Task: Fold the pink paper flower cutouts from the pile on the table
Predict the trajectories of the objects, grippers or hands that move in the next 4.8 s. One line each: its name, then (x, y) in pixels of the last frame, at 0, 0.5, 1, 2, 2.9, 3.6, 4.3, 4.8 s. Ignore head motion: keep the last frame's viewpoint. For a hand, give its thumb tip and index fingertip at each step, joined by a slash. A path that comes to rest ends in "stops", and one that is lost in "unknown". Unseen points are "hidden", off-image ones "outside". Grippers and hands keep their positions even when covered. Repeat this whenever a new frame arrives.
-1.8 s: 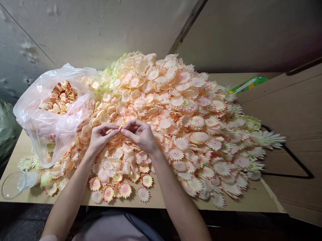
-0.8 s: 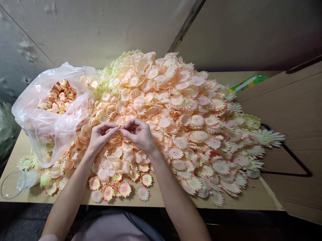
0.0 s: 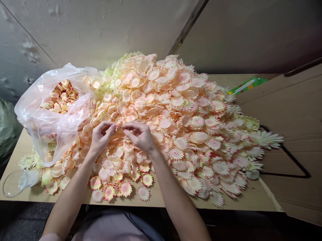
small stack of pink paper flower cutouts: (116, 127) (118, 129) (119, 130) (118, 130) (113, 127) (112, 131) (116, 125) (123, 127)
left hand: (116, 127)/(115, 127) (118, 128)/(117, 129) (114, 125)/(112, 128) (117, 127)/(113, 129) (116, 126)/(111, 125) (123, 134)/(110, 129) (116, 127)/(115, 120) (119, 133)/(119, 127)
right hand: (123, 131)/(121, 130) (120, 134)/(122, 134) (124, 134)/(127, 136) (122, 133)/(129, 130) (129, 124)/(139, 121) (120, 132)/(125, 127) (126, 126)/(128, 121) (122, 130)/(129, 123)

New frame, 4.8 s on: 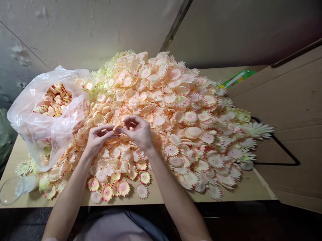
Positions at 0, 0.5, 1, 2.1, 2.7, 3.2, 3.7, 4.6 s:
small stack of pink paper flower cutouts: (117, 128) (119, 126) (117, 130) (115, 129) (116, 131) (111, 129) (118, 125) (118, 126)
left hand: (114, 133)/(114, 128) (118, 136)/(116, 129) (118, 138)/(114, 132) (114, 131)/(113, 132) (118, 133)/(116, 136) (109, 128)/(108, 127) (114, 129)/(114, 126) (117, 134)/(115, 127)
right hand: (116, 131)/(123, 123) (117, 131)/(121, 123) (115, 134)/(127, 127) (117, 131)/(130, 128) (122, 124)/(131, 128) (135, 115)/(141, 115) (118, 128)/(124, 123) (116, 130)/(126, 127)

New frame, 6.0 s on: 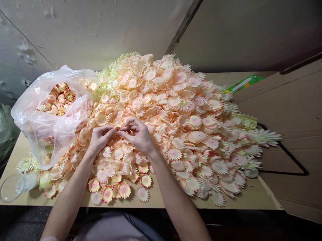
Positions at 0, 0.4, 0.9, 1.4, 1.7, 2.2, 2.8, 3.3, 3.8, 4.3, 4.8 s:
left hand: (117, 130)/(116, 132) (114, 128)/(114, 131) (111, 128)/(110, 134) (112, 127)/(113, 129) (114, 128)/(114, 128) (114, 129)/(115, 130) (115, 129)/(115, 131) (115, 130)/(116, 131) (113, 127)/(112, 130) (113, 126)/(113, 130) (109, 125)/(112, 129)
right hand: (117, 133)/(126, 127) (118, 134)/(130, 127) (127, 141)/(141, 133) (129, 126)/(130, 130) (112, 132)/(116, 128) (112, 135)/(118, 127) (112, 131)/(118, 125) (117, 131)/(119, 125) (113, 131)/(123, 126) (123, 137)/(131, 132) (124, 131)/(122, 128)

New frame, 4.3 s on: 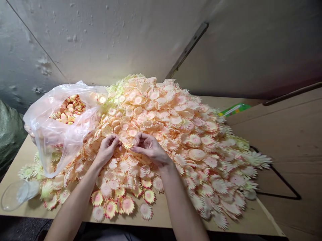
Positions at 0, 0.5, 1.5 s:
small stack of pink paper flower cutouts: (120, 141) (121, 141) (113, 136)
left hand: (121, 138)/(119, 141) (118, 136)/(119, 140) (115, 136)/(111, 134)
right hand: (132, 149)/(139, 145) (131, 144)/(130, 141) (167, 127)/(167, 122)

